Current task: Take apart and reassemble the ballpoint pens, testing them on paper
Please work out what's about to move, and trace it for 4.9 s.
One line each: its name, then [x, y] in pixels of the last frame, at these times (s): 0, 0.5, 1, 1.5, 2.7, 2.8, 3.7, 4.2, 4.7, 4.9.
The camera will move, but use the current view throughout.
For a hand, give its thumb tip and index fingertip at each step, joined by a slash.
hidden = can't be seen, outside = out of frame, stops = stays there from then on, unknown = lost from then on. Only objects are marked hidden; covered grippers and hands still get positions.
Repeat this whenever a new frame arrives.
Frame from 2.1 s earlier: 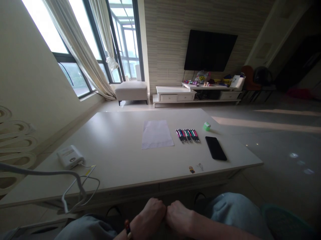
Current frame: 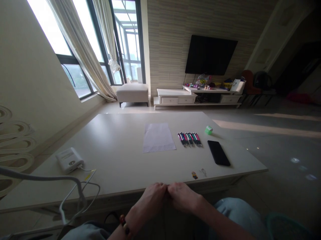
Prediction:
bunch of ballpoint pens: [190, 139] [190, 139] [185, 136] [186, 133] [154, 154] [155, 153] [115, 149] stops
left hand: [165, 193]/[166, 197] [161, 161]/[164, 161] [159, 161]/[163, 159] [159, 160]/[163, 159] [159, 151]/[157, 151] [162, 151]/[160, 153] [120, 148]/[108, 147] [118, 156]/[113, 150] [119, 156]/[118, 158] [120, 156]/[118, 158]
right hand: [172, 197]/[170, 198] [185, 140]/[194, 137] [181, 139]/[192, 134] [187, 139]/[189, 136] [160, 152]/[151, 152] [159, 153]/[152, 154] [167, 153]/[165, 155] [163, 163]/[163, 165] [184, 156]/[186, 160] [200, 147]/[208, 144]

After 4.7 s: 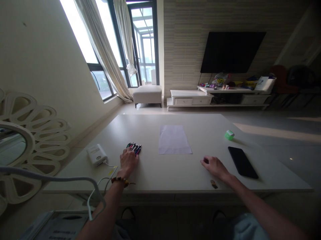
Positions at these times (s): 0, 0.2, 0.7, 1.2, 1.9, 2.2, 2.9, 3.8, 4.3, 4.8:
pink pen barrel: hidden hidden hidden hidden [146, 148] [158, 150] [170, 159] [171, 163] stops
left hand: [137, 155]/[136, 156] [138, 154]/[136, 156] [137, 154]/[135, 156] [139, 152]/[137, 155] [146, 151]/[144, 153] [159, 150]/[160, 152] [173, 162]/[175, 160] [170, 164]/[172, 171] [169, 163]/[171, 167] [169, 163]/[171, 166]
right hand: [201, 161]/[204, 165] [219, 152]/[229, 150] [232, 156]/[249, 160] [235, 160]/[251, 159] [235, 160]/[250, 159] [218, 147]/[218, 151] [177, 160]/[179, 164] [175, 159]/[178, 169] [173, 160]/[173, 164] [173, 159]/[174, 163]

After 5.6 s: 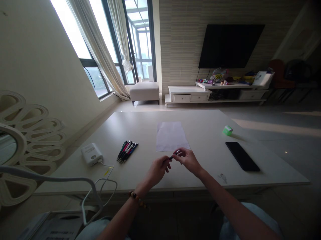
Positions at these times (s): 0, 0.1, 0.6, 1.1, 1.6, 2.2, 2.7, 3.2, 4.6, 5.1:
pink pen barrel: [168, 160] [170, 162] [170, 165] [171, 167] [172, 171] [171, 171] [170, 171] [171, 173] [169, 171] [169, 163]
black and silver pen tip: hidden hidden hidden hidden [177, 153] [185, 154] [184, 162] stops
left hand: [169, 161]/[172, 164] [171, 162]/[173, 165] [174, 159]/[176, 163] [175, 159]/[177, 164] [177, 161]/[178, 167] [174, 160]/[175, 166] [174, 160]/[175, 166] [175, 161]/[176, 167] [168, 160]/[168, 161] [168, 154]/[166, 152]
right hand: [172, 156]/[174, 156] [173, 155]/[174, 154] [175, 154]/[174, 148] [174, 153]/[174, 150] [178, 149]/[177, 144] [185, 156]/[184, 149] [183, 156]/[183, 150] [176, 147]/[176, 150] [174, 155]/[176, 156] [187, 146]/[188, 149]

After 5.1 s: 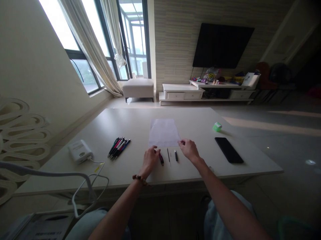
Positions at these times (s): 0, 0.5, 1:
left hand: [159, 149]/[158, 148] [152, 159]/[151, 162] [162, 173]/[162, 175]
right hand: [179, 142]/[179, 145] [185, 152]/[185, 156] [187, 167]/[186, 169]

